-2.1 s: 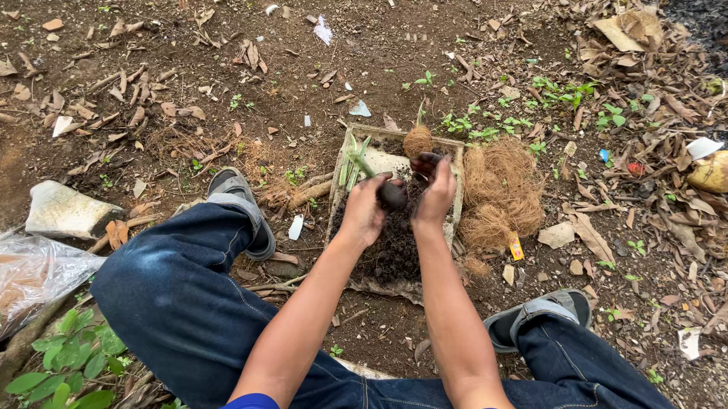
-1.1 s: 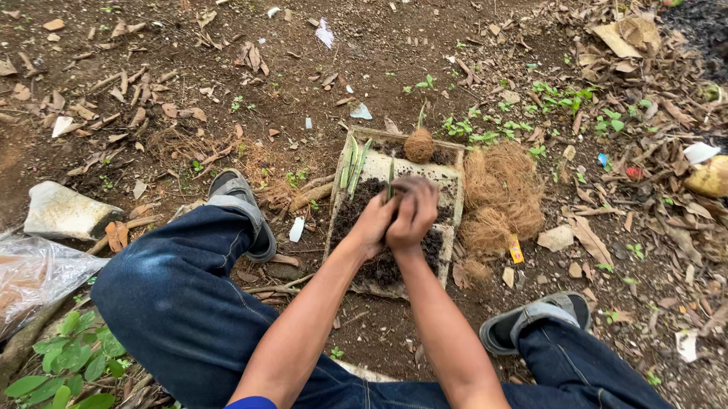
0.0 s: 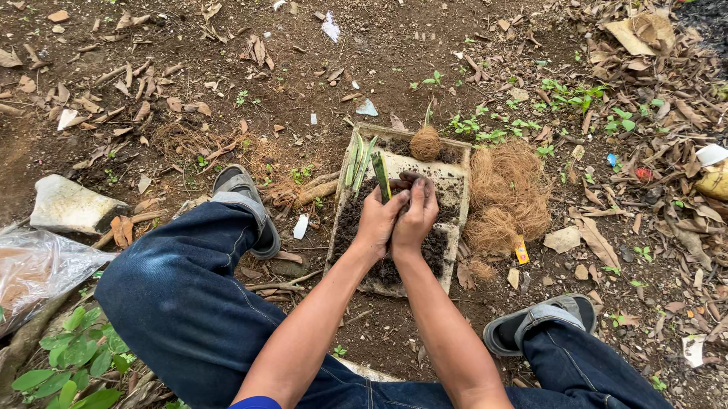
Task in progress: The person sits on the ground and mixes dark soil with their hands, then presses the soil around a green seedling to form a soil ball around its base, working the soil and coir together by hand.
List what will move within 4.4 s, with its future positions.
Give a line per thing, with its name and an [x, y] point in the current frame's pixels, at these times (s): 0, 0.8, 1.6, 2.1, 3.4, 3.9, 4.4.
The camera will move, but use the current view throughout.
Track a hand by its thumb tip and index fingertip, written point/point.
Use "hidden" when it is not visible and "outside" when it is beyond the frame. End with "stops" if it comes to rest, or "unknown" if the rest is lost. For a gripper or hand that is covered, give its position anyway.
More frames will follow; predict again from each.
soil ball with green seedling: [389, 204] [403, 196] [388, 201] [401, 201] [403, 195] [393, 197] [392, 197]
left hand: [406, 193]/[408, 187] [407, 177]/[412, 179] [400, 194]/[406, 198] [402, 187]/[412, 190] [400, 181]/[415, 189] [386, 180]/[377, 155] [384, 187]/[374, 149]
right hand: [421, 182]/[405, 180] [448, 169]/[435, 163] [399, 194]/[398, 179] [430, 172]/[418, 163] [429, 170]/[420, 158] [419, 176]/[387, 162] [407, 178]/[385, 161]

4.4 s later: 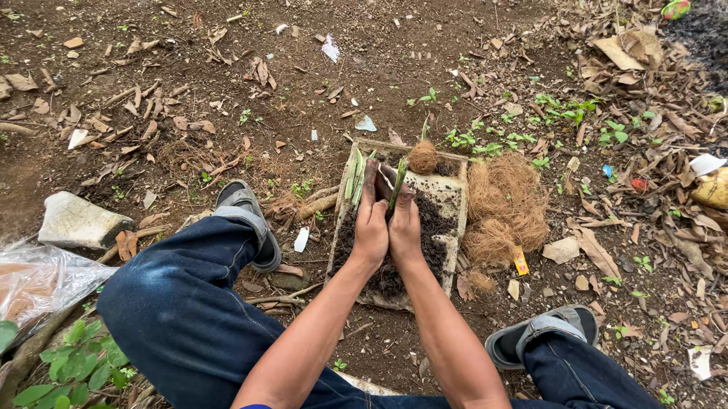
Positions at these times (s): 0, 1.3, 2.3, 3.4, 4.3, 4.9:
soil ball with green seedling: [390, 209] [395, 217] [409, 212] [393, 217] [402, 222] [377, 206]
left hand: [382, 200]/[372, 163] [390, 204]/[391, 174] [400, 197]/[420, 204] [390, 184]/[405, 187] [404, 200]/[420, 196] [385, 196]/[390, 197]
right hand: [404, 191]/[383, 175] [415, 204]/[395, 188] [443, 197]/[444, 177] [439, 192]/[419, 166] [440, 180]/[426, 167] [374, 207]/[372, 181]

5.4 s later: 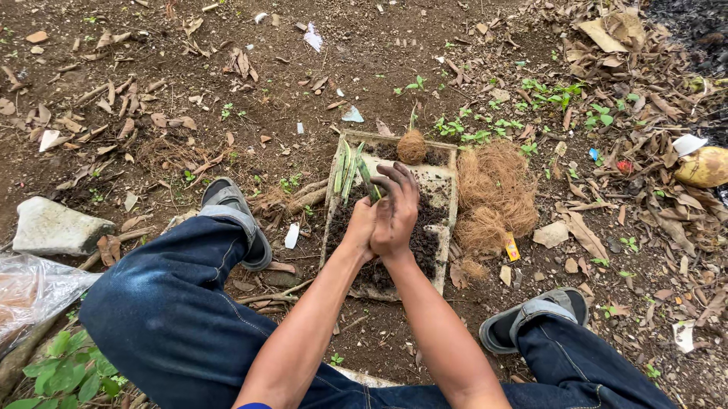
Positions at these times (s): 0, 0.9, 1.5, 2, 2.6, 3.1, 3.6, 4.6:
soil ball with green seedling: [375, 199] [381, 207] [404, 216] [382, 210] [405, 208] [379, 208] [375, 201] [389, 205]
left hand: [388, 194]/[394, 200] [391, 196]/[400, 191] [403, 199]/[409, 195] [385, 194]/[391, 175] [399, 197]/[404, 190] [384, 188]/[386, 175] [388, 197]/[384, 179] [378, 190]/[397, 196]
right hand: [386, 196]/[374, 182] [404, 199]/[408, 171] [436, 178]/[414, 176] [411, 190]/[410, 165] [444, 169]/[418, 167] [403, 182]/[396, 163] [390, 193]/[382, 181] [410, 187]/[381, 184]

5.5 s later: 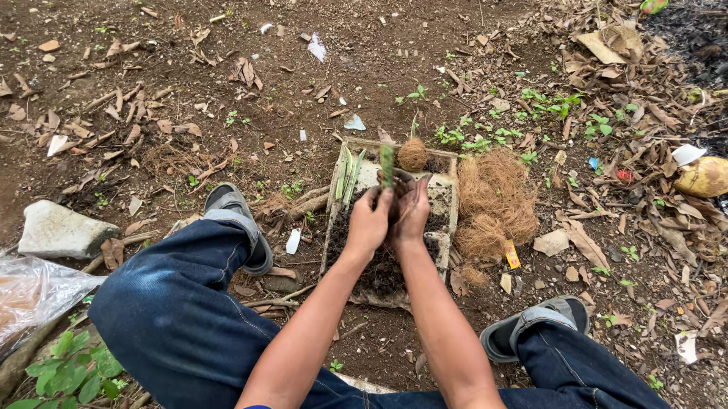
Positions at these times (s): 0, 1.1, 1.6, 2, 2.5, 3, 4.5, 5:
left hand: [388, 190]/[388, 189] [375, 204]/[389, 202] [405, 198]/[408, 197] [387, 195]/[395, 193] [390, 203]/[397, 200] [383, 194]/[399, 209] [388, 196]/[402, 200] [398, 207]/[407, 206]
right hand: [428, 180]/[396, 174] [402, 190]/[395, 176] [445, 175]/[424, 166] [408, 184]/[395, 174] [404, 194]/[396, 183] [426, 186]/[404, 184] [415, 181]/[398, 182] [424, 181]/[407, 184]

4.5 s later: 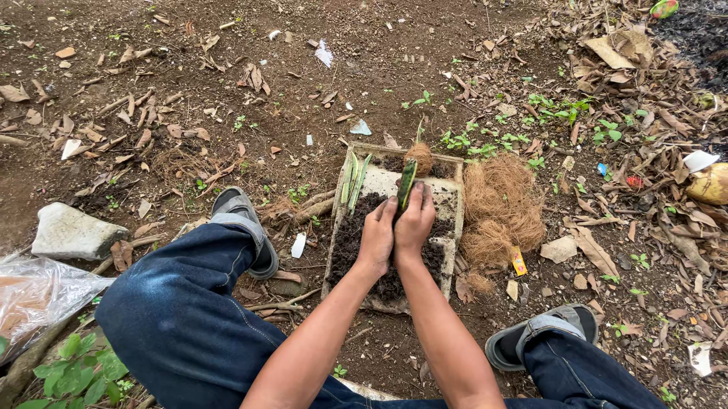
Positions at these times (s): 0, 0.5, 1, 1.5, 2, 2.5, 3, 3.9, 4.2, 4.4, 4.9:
soil ball with green seedling: [399, 211] [404, 214] [404, 214] [405, 215] [411, 209] [394, 217] [405, 222] [386, 221] [385, 221] [383, 219] [396, 216]
left hand: [393, 201]/[407, 205] [403, 212]/[412, 211] [397, 200]/[412, 209] [397, 211]/[406, 213] [406, 206]/[407, 206] [397, 200]/[406, 189] [402, 209]/[409, 210] [380, 198]/[394, 197] [388, 203]/[397, 197] [387, 203]/[396, 199] [389, 192]/[400, 191]
right hand: [421, 186]/[403, 187] [429, 187]/[413, 189] [434, 186]/[409, 183] [431, 188]/[412, 186] [436, 181]/[419, 178] [429, 189]/[411, 177] [439, 184]/[422, 183] [415, 192]/[399, 181] [406, 198]/[399, 188] [403, 200]/[396, 189] [450, 177]/[430, 171]

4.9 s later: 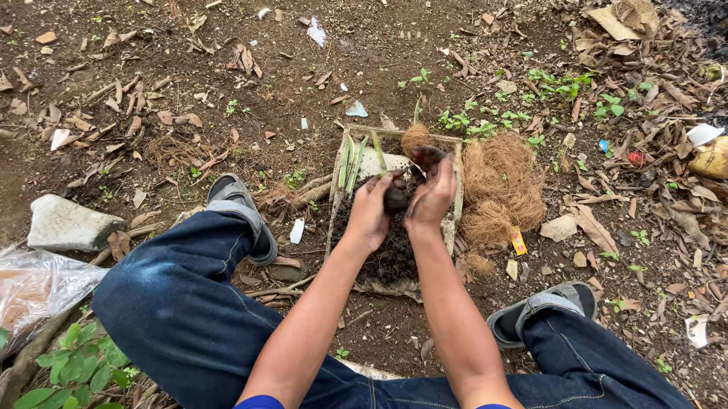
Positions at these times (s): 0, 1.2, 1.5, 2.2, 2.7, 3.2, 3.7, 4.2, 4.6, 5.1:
left hand: [387, 174]/[398, 174] [393, 184]/[410, 185] [375, 173]/[405, 181] [380, 185]/[391, 183] [381, 185]/[397, 181] [385, 172]/[395, 183] [393, 188]/[397, 190] [397, 183]/[400, 188] [386, 175]/[389, 176] [391, 189]/[393, 190]
right hand: [448, 158]/[428, 152] [425, 159]/[402, 161] [411, 162]/[390, 165] [390, 178]/[378, 176] [396, 180]/[386, 181] [454, 162]/[428, 155] [403, 190]/[389, 172] [414, 183]/[396, 164] [446, 177]/[421, 158] [390, 201]/[384, 179]

